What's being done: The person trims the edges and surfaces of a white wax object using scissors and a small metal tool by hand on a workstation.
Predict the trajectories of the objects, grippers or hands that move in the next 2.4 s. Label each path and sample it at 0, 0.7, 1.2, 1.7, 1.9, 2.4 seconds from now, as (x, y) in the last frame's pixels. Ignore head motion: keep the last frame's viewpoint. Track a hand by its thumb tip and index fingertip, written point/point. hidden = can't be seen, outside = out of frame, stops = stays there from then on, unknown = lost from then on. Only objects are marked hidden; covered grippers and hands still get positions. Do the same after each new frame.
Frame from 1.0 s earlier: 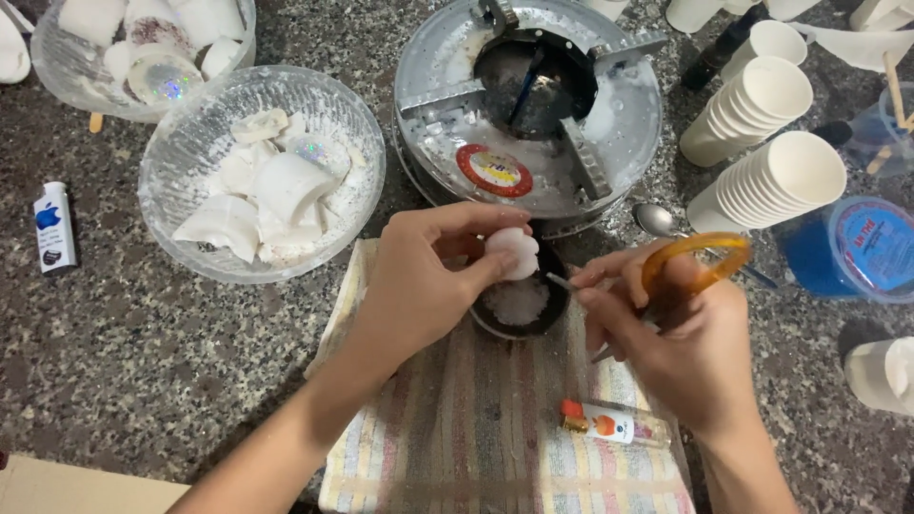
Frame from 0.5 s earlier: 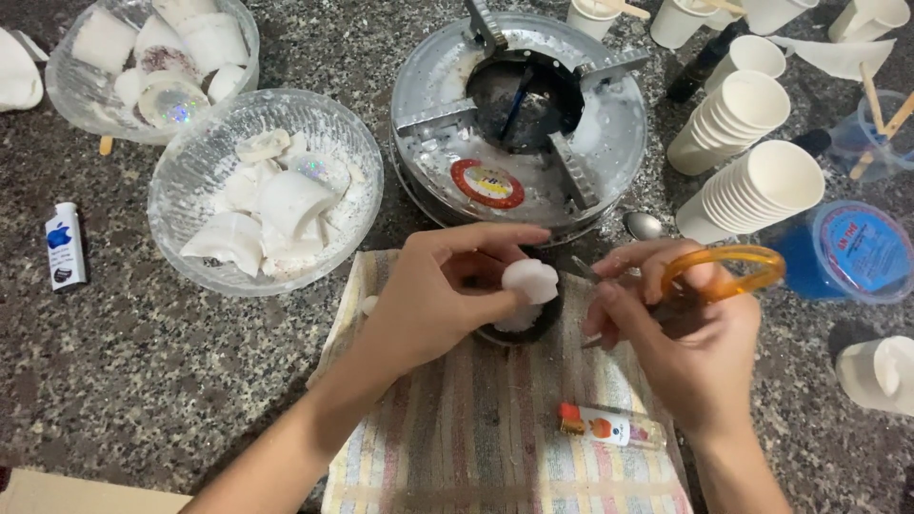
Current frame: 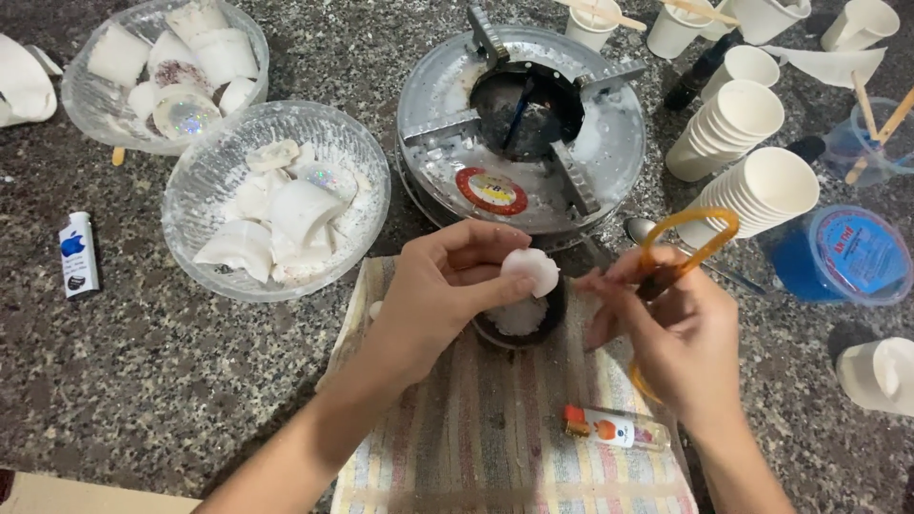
orange-handled scissors: (657, 281) (626, 289) (617, 293) (614, 304) stops
left hand: (536, 288)/(529, 246) (533, 288)/(536, 258) (534, 282)/(516, 281) (532, 283)/(515, 286) stops
right hand: (603, 284)/(612, 283) (582, 293)/(579, 297) (568, 303)/(567, 304) (569, 302)/(585, 311) (566, 303)/(574, 312) (561, 307)/(564, 312)

